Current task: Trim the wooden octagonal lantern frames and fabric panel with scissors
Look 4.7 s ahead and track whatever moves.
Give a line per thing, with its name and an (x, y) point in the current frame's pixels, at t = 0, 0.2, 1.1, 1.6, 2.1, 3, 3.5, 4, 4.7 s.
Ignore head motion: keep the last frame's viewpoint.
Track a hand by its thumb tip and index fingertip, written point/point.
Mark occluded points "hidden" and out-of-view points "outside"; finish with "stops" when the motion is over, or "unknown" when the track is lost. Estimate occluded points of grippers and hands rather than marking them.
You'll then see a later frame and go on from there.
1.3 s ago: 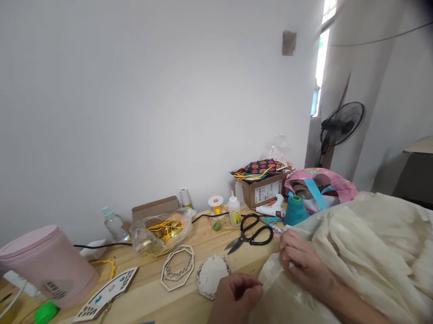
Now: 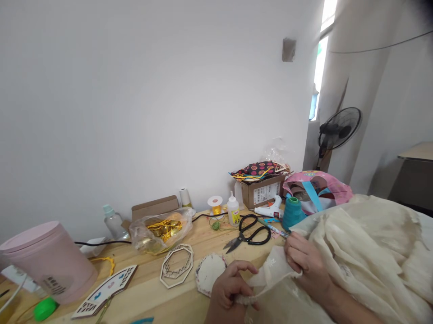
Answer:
cream sheer fabric: (348, 263) (345, 265) (343, 265) (352, 263) (357, 264) (361, 263) (365, 263) (360, 262) (361, 262)
left hand: (253, 293)/(260, 309) (246, 281)/(250, 286) (236, 279)/(247, 283) (244, 297)/(258, 303) outside (266, 295)/(276, 316) (295, 274)/(292, 274) (283, 264)/(281, 269) (273, 263)/(258, 272)
right hand: (286, 251)/(300, 270) (280, 269)/(279, 272) (294, 237)/(284, 230) (297, 242)/(283, 232) (294, 239)/(282, 230) (284, 251)/(281, 244) (281, 253)/(281, 249) (283, 247)/(285, 247) (286, 242)/(287, 242)

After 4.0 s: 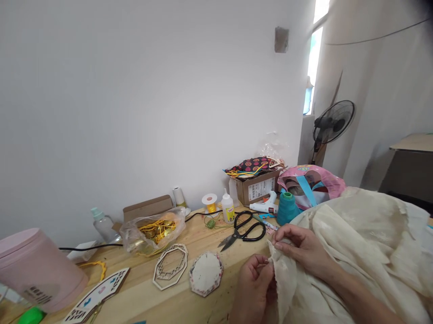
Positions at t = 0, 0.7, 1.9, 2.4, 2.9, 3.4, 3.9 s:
cream sheer fabric: (350, 256) (351, 255) (326, 246) (337, 259) (351, 254) (356, 256) (349, 252)
black scissors: (240, 233) (240, 233) (239, 235) (273, 215) (325, 262) (294, 266) (307, 260)
left hand: (275, 260)/(274, 265) (265, 260)/(251, 269) (269, 266)/(260, 264) (267, 274)/(264, 272) (267, 278)/(267, 282) (273, 273)/(269, 259) (279, 269)/(274, 264)
right hand: (275, 243)/(277, 243) (278, 238)/(279, 238) (256, 230)/(239, 226) (284, 219)/(274, 203) (304, 262)/(293, 229) (280, 273)/(269, 246) (288, 260)/(281, 237)

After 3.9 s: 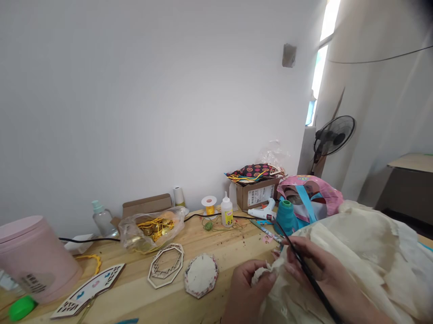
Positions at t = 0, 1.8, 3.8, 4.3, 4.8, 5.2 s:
black scissors: (304, 267) hidden hidden hidden (314, 298) (319, 279)
left hand: (276, 275)/(271, 270) (279, 280)/(282, 275) (256, 269)/(262, 267) (279, 282)/(272, 264) (266, 262)/(268, 263) (268, 264)/(274, 261)

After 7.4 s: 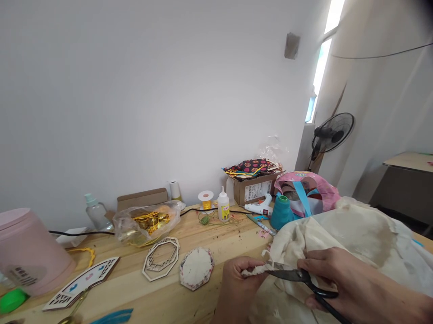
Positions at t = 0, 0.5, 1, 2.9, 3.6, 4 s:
cream sheer fabric: (340, 254) (340, 254) (341, 254) (336, 262) (339, 262) (330, 259)
black scissors: (315, 283) (317, 288) hidden (313, 261) (282, 273) (284, 271)
left hand: (270, 271)/(270, 268) (271, 272)/(272, 276) (270, 274)/(267, 273) (264, 262)/(261, 259) (274, 270)/(268, 283) (241, 251)/(238, 268)
right hand: (313, 298)/(310, 293) (310, 290)/(319, 302) unknown

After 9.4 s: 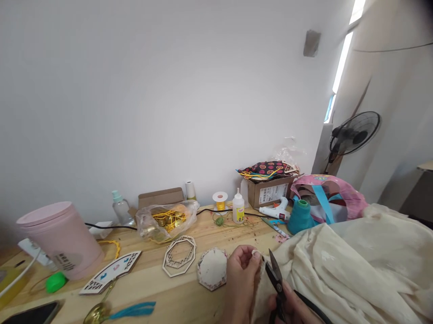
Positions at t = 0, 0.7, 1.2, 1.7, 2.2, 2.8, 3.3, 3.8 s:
cream sheer fabric: (348, 270) (351, 270) (349, 271) (345, 280) (339, 280) (331, 281) (327, 283) (329, 285)
black scissors: hidden (287, 286) (317, 277) (314, 259) (305, 261) (291, 268) stops
left hand: (262, 251)/(259, 254) (268, 260)/(263, 260) (258, 248)/(252, 253) (275, 267)/(265, 253) (261, 262)/(263, 260) (264, 268)/(262, 264) (253, 274)/(258, 251) (250, 279)/(260, 255)

